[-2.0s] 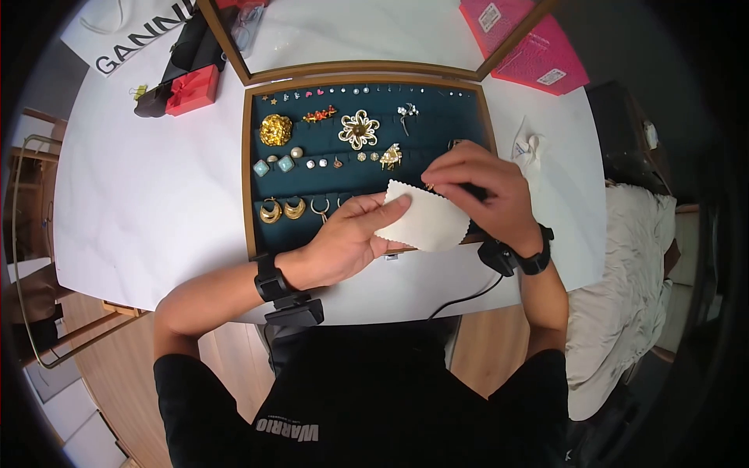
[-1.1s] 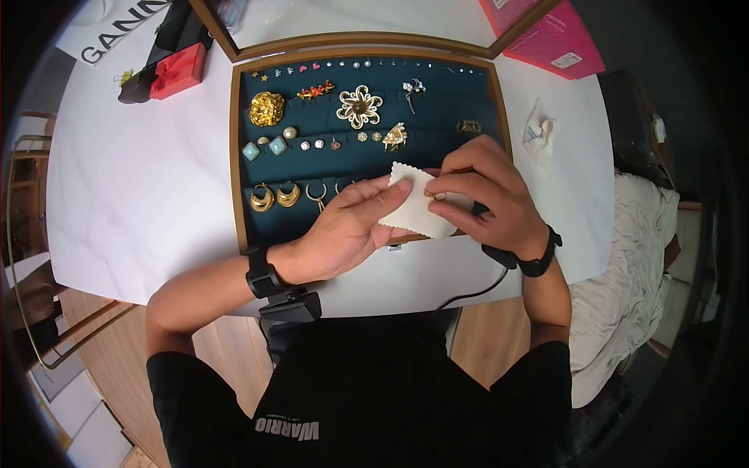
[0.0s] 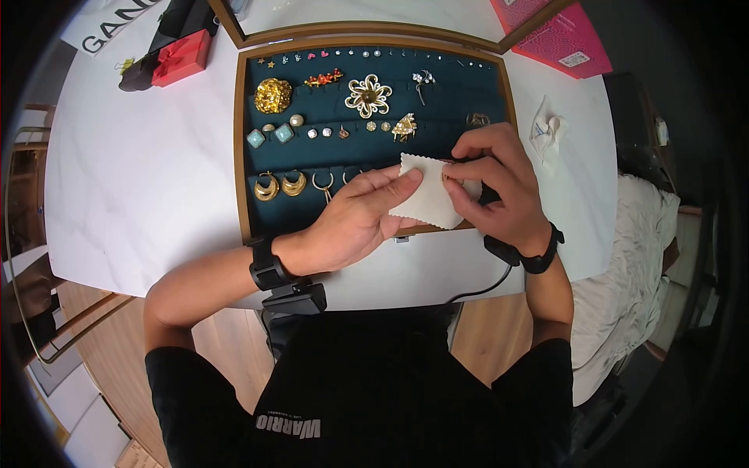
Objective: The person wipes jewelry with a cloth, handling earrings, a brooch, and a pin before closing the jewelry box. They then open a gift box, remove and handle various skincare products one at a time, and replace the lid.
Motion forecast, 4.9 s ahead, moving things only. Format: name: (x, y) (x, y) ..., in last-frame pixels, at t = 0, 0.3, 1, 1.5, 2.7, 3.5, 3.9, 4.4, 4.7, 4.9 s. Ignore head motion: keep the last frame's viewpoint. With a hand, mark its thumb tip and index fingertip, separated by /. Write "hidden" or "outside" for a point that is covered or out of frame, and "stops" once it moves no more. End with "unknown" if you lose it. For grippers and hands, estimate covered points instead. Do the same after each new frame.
small rose-gold drop earring: (446, 177) (442, 182) (442, 187) (436, 194) (437, 191) (438, 195) (453, 175) (445, 173) (449, 175) (446, 182)

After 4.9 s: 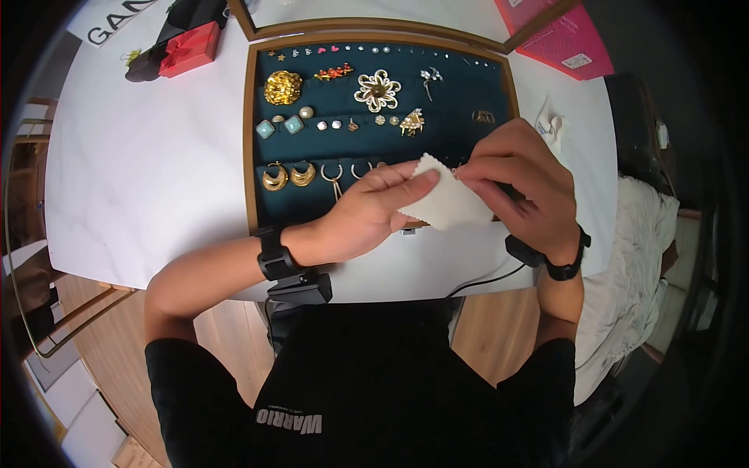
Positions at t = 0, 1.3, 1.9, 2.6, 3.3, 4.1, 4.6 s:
white polishing cloth: (445, 197) (448, 236) (447, 238) (448, 239) (446, 238) (444, 215) (451, 194)
small rose-gold drop earring: (455, 173) (363, 131) (364, 124) stops
round gold crystal stud earring: (380, 119) hidden hidden hidden (372, 122) (456, 113) (484, 139)
left hand: (425, 172)/(456, 175) (452, 213)/(465, 226) (450, 214)/(464, 229) (450, 214)/(464, 229) (451, 214)/(463, 231) (438, 176)/(469, 198) (435, 158)/(466, 161)
right hand: (470, 180)/(471, 168) (374, 127)/(368, 121) (383, 121)/(366, 112) (378, 125)/(365, 121) (387, 126)/(377, 112) (464, 115)/(466, 98) (495, 144)/(495, 126)

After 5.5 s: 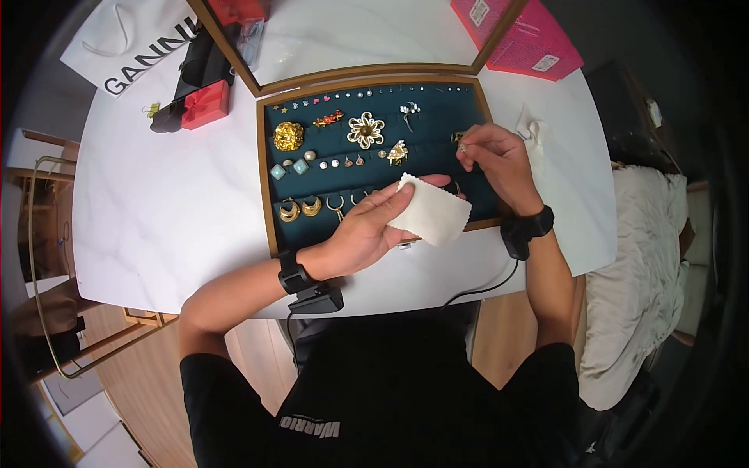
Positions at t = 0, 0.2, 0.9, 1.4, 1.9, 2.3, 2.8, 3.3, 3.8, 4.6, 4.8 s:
white polishing cloth: (431, 211) (430, 213) (429, 206) (416, 201) (413, 203) (419, 203) (417, 201) (427, 203) (426, 203) (430, 213) (434, 213)
round gold crystal stud earring: (462, 149) (466, 143) (471, 140) hidden hidden hidden hidden (473, 146) (468, 150) (366, 151) (368, 154)
left hand: (408, 181)/(447, 180) (410, 181)/(449, 182) (406, 178)/(443, 178) (399, 188)/(430, 187) (397, 190)/(429, 192) (399, 189)/(430, 191) (400, 188)/(430, 190) (403, 187)/(438, 185) (404, 188)/(439, 188) (416, 202)/(438, 203) (416, 199)/(437, 202)
right hand: (466, 149)/(465, 146) (471, 146)/(468, 141) (477, 143)/(475, 138) (436, 202)/(431, 194) (430, 198)/(426, 188) (433, 194)/(429, 183) (434, 194)/(430, 183) (475, 148)/(467, 137) (473, 157)/(462, 141) (375, 149)/(363, 145) (374, 153)/(360, 152)

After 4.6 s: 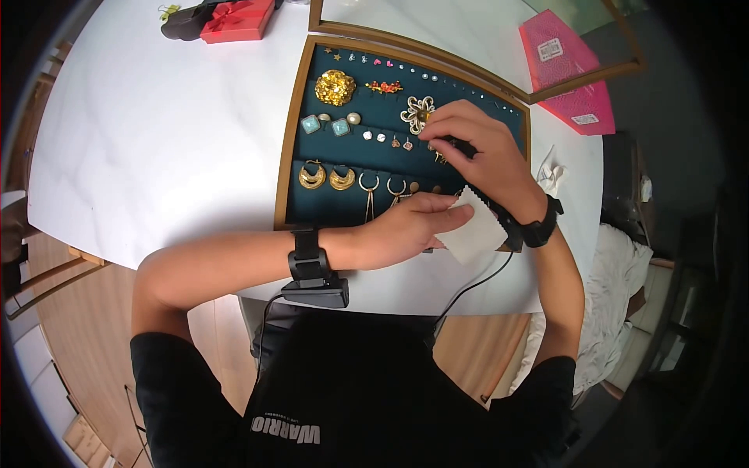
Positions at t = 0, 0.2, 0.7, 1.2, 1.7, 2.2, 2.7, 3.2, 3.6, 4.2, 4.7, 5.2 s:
white polishing cloth: (470, 226) (472, 227) (473, 226) (473, 227) (472, 227) (477, 229) (478, 229) (477, 230) (480, 230) (478, 230) (472, 214) (464, 211)
round gold crystal stud earring: (432, 146) (432, 146) (432, 146) (432, 146) (432, 146) (432, 146) (432, 146) (432, 146) (432, 146) (432, 142) (495, 180) (468, 198)
gold and pearl triangular brooch: (442, 152) (442, 152) (442, 152) (442, 152) (442, 152) (442, 152) (442, 152) (446, 147) (447, 146) (453, 147) (459, 148) (459, 148)
left hand: (465, 211)/(475, 216) (464, 209)/(474, 216) (466, 212)/(475, 217) (466, 213)/(477, 220) (461, 215)/(477, 223) (462, 214)/(482, 217) (466, 210)/(482, 222) (459, 211)/(473, 221) (465, 210)/(480, 223) (467, 210)/(483, 224) (458, 184)/(480, 199) (452, 181)/(476, 197)
right hand: (439, 141)/(431, 132) (431, 143)/(419, 137) (430, 146)/(421, 130) (430, 151)/(422, 137) (509, 287)/(537, 307) (500, 378)/(538, 407) (479, 164)/(483, 149) (457, 154)/(462, 142) (457, 154)/(461, 143) (441, 145)/(445, 139) (508, 181)/(505, 172) (478, 203)/(487, 196)

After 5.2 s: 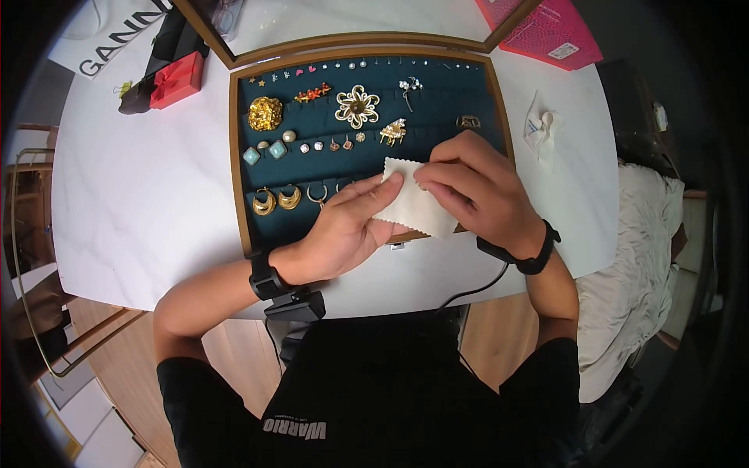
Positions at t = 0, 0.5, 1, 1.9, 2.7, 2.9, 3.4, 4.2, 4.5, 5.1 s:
round gold crystal stud earring: (418, 183) (420, 202) (424, 182) (417, 188) (424, 179) (420, 188) (421, 184) (423, 180) (419, 188) (479, 117)
left hand: (388, 170)/(430, 178) (402, 193)/(424, 200) (397, 181)/(429, 184) (389, 174)/(432, 185) (389, 173)/(431, 184) (388, 173)/(430, 184) (388, 176)/(429, 186) (390, 176)/(430, 186) (394, 176)/(433, 185) (399, 177)/(440, 180)
right hand: (432, 185)/(432, 176) (423, 193)/(423, 184) (430, 190)/(435, 179) (423, 192)/(427, 184) (429, 184)/(436, 178) (426, 190)/(432, 184) (427, 188)/(434, 182) (429, 186)/(436, 180) (426, 192)/(432, 187) (491, 111)/(472, 117)

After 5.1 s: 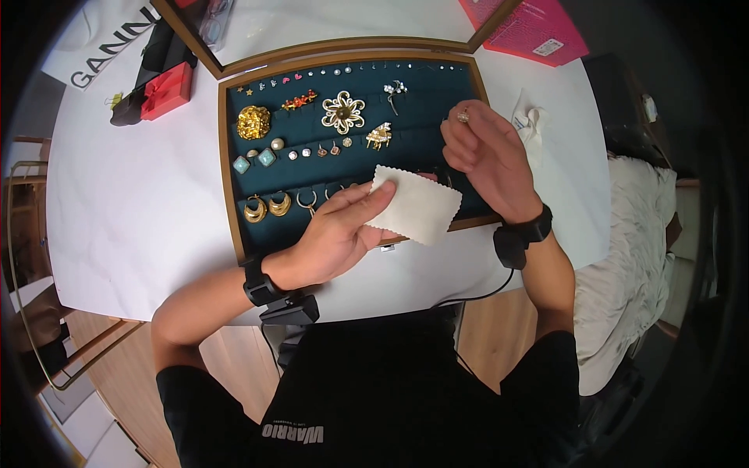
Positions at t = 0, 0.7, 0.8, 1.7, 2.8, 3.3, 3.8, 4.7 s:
right hand: (473, 111)/(455, 118) (474, 116)/(458, 115) (472, 123)/(459, 118) (484, 112)/(470, 129) (464, 126)/(448, 114) (472, 120)/(458, 120) (464, 127)/(449, 112) (464, 126)/(437, 115)

